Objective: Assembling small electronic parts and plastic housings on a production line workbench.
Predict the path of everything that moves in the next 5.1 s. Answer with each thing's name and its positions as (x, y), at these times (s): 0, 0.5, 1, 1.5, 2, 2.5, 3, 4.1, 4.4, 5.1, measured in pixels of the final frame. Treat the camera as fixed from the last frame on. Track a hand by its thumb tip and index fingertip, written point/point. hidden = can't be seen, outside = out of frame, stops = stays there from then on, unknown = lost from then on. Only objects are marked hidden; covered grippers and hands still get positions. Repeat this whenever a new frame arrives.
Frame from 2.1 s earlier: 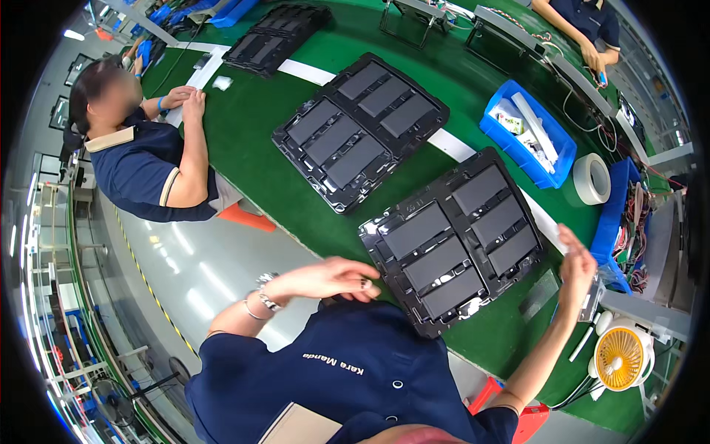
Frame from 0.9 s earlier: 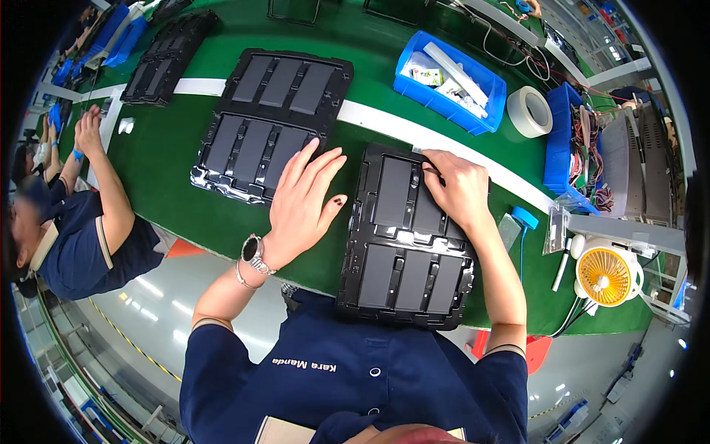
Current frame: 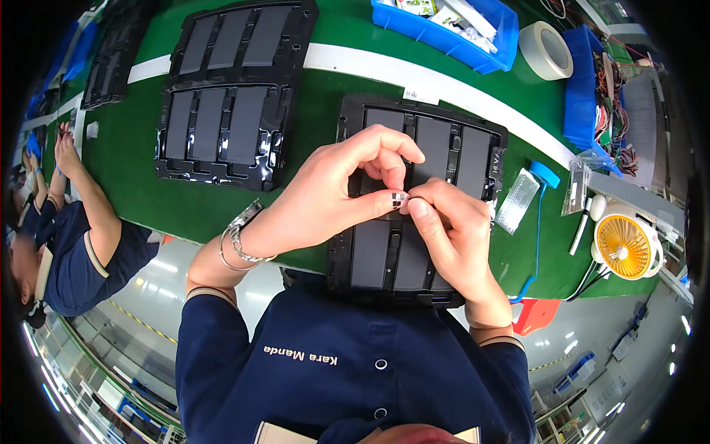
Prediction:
dark gray rectangular housing: (383, 121) (383, 121) (383, 121) (383, 148) (384, 147) (380, 153) (389, 156) (392, 159) (374, 161) (387, 129)
left hand: (400, 203)/(413, 160) (387, 200)/(415, 163) (383, 200)/(418, 164) (366, 205)/(385, 167) (385, 174)/(374, 104) (393, 205)/(401, 193) (383, 207)/(396, 194) (377, 210)/(385, 199) (364, 179)/(383, 177) (366, 181)/(385, 137)
right hand: (406, 202)/(409, 202) (407, 206)/(413, 212) (403, 209)/(410, 216) (438, 196)/(444, 206) (436, 189)/(437, 203) (416, 198)/(418, 207) (413, 197)/(410, 204) (407, 197)/(410, 200) (440, 175)/(439, 182) (441, 184)/(437, 186)

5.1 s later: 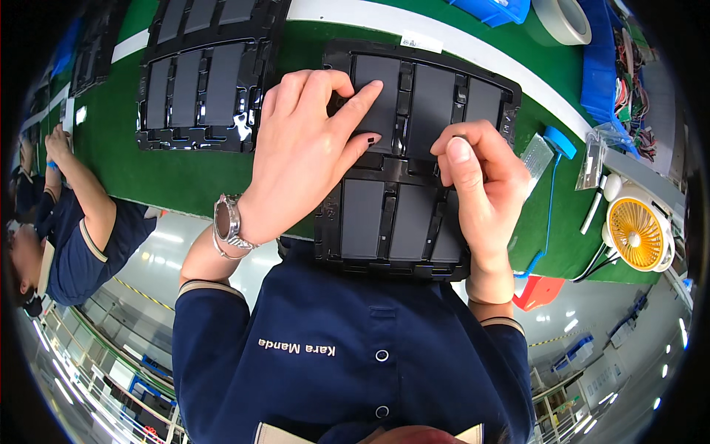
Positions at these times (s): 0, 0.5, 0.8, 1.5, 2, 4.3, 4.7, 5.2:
dark gray rectangular housing: (430, 109) (430, 109) (430, 109) (435, 109) (410, 99) (398, 105) (418, 118) (437, 110)
left hand: (357, 139)/(377, 88) (378, 170)/(406, 104) (378, 169)/(417, 96) (420, 155)/(452, 123) (406, 144)/(390, 45) (395, 165)/(407, 152) (402, 150)/(413, 115) (414, 147)/(448, 101)
right hand: (442, 141)/(438, 143) (395, 173)/(401, 174) (393, 175)/(408, 181) (511, 173)/(503, 185) (471, 148)/(464, 170) (430, 148)/(434, 154) (502, 132)/(486, 138) (490, 137)/(482, 145)

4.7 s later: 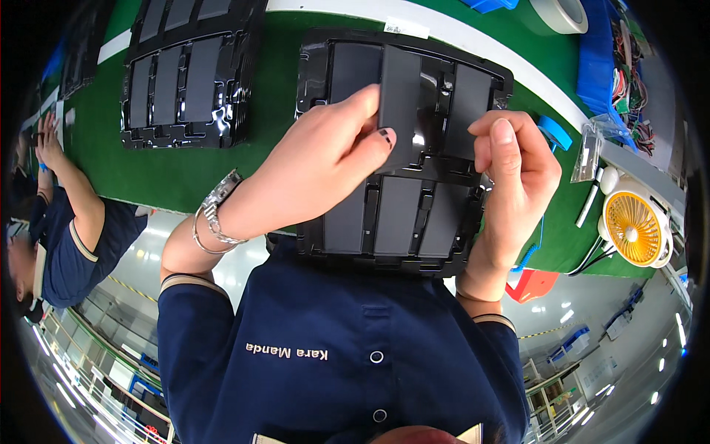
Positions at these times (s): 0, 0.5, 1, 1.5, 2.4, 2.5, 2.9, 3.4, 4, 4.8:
dark gray rectangular housing: (399, 105) (414, 90) stops
dark gray rectangular housing: (468, 105) (468, 105) (468, 105) (468, 105) (483, 93) (480, 91) (437, 81) (427, 88) (434, 88) (438, 117)
left hand: (384, 140)/(396, 104) (399, 136)/(434, 88) (418, 144)/(434, 83) (425, 152)/(447, 93) (477, 116)/(481, 62) (482, 98)/(467, 40) (441, 142)/(444, 134) (423, 151)/(430, 141) (416, 153)/(425, 141) (421, 176)/(431, 163)
right hand: (491, 119)/(475, 126) (479, 125)/(470, 133) (419, 153)/(425, 156) (422, 158)/(442, 167) (554, 152)/(537, 169) (529, 142)/(519, 158) (461, 148)/(461, 158) (442, 144)/(438, 152) (446, 141)/(439, 155) (470, 129)/(488, 90)

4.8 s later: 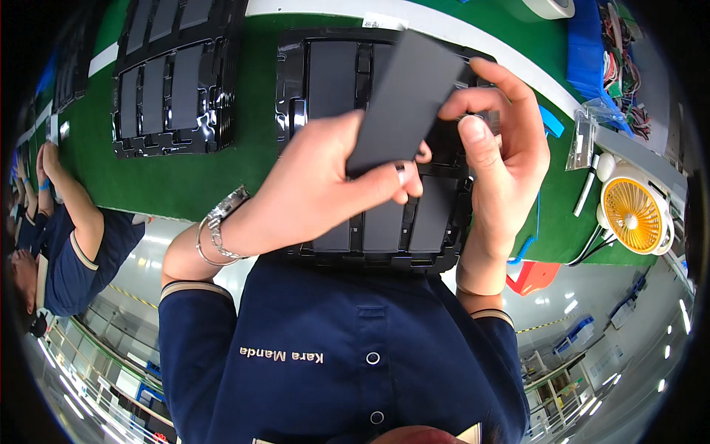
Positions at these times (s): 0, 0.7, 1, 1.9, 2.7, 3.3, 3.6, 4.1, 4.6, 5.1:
black plastic tray: (384, 153) (386, 148) (387, 137) stops
dark gray rectangular housing: (405, 104) (460, 84) stops
dark gray rectangular housing: (332, 236) (332, 236) (332, 236) (332, 236) (332, 236) (332, 236) (334, 183) (324, 191) (316, 162) (331, 158)
left hand: (405, 169)/(415, 156) (316, 142)/(281, 87) (325, 123)/(295, 64) (358, 187)/(364, 103) (352, 196)/(398, 133) (342, 208)/(361, 166) (336, 229)/(345, 197) (326, 235)/(291, 130) (340, 216)/(352, 202) (343, 212)/(351, 201)
right hand: (451, 118)/(469, 77) (469, 77)/(468, 58) (480, 67)/(479, 58) (388, 186)/(383, 188) (369, 201)/(381, 205) (388, 208)/(406, 217) (414, 201)/(423, 212) (389, 213)/(401, 222) (373, 205)/(376, 209) (371, 199)/(373, 203)

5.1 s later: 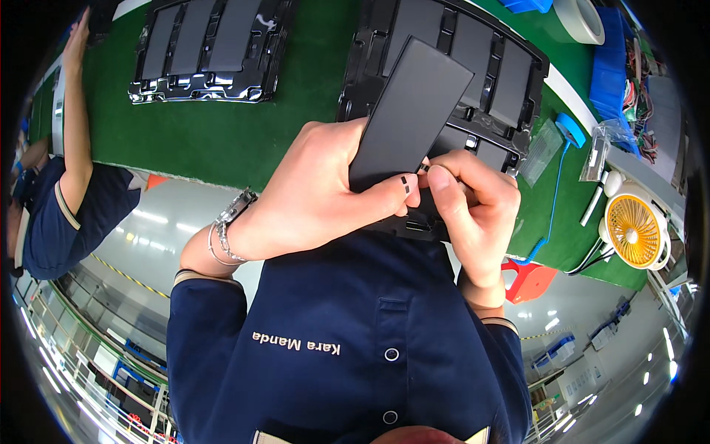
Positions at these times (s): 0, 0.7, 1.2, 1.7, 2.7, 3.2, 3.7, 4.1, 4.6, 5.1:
dark gray rectangular housing: (409, 118) (410, 115) (397, 115) (382, 163) (386, 120) stops
dark gray rectangular housing: (449, 141) (449, 141) (449, 141) (449, 141) (449, 141) (449, 141) (443, 163) (453, 172) (427, 150) (434, 129)
left hand: (403, 180)/(412, 169) (398, 172)/(410, 164) (392, 167)/(401, 167) (363, 192)/(379, 123) (394, 189)/(422, 104) (395, 189)/(439, 104) (412, 220)/(440, 187) (432, 216)/(441, 111) (428, 212)/(440, 180) (418, 192)/(432, 177)
right hand: (429, 171)/(427, 177) (426, 165)/(421, 171) (427, 160)/(434, 162) (474, 160)/(469, 164) (398, 198)/(412, 199) (409, 196)/(431, 208) (475, 186)/(480, 207) (493, 192)/(492, 216) (466, 194)/(465, 211) (449, 184)/(443, 196)

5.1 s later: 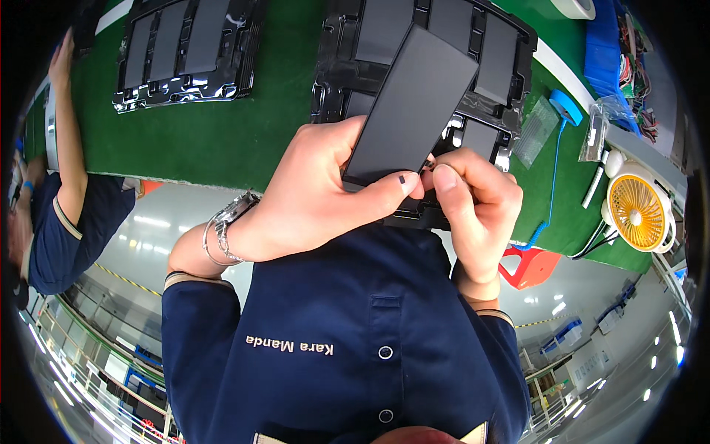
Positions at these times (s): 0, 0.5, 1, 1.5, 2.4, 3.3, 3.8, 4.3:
dark gray rectangular housing: (409, 109) (417, 109) (418, 109) (417, 109) (446, 151) (429, 135) stops
left hand: (400, 178)/(415, 161) (402, 174)/(411, 159) (402, 176)/(413, 159) (403, 177)/(411, 161) (345, 202)/(379, 157) (383, 184)/(398, 135) (386, 166)/(427, 134) (417, 177)/(446, 143)
right hand: (434, 167)/(428, 181) (434, 160)/(426, 175) (432, 159)/(424, 175) (430, 159)/(423, 175) (461, 139)/(464, 106) (401, 191)/(412, 190) (404, 183)/(420, 189) (441, 186)/(459, 197)

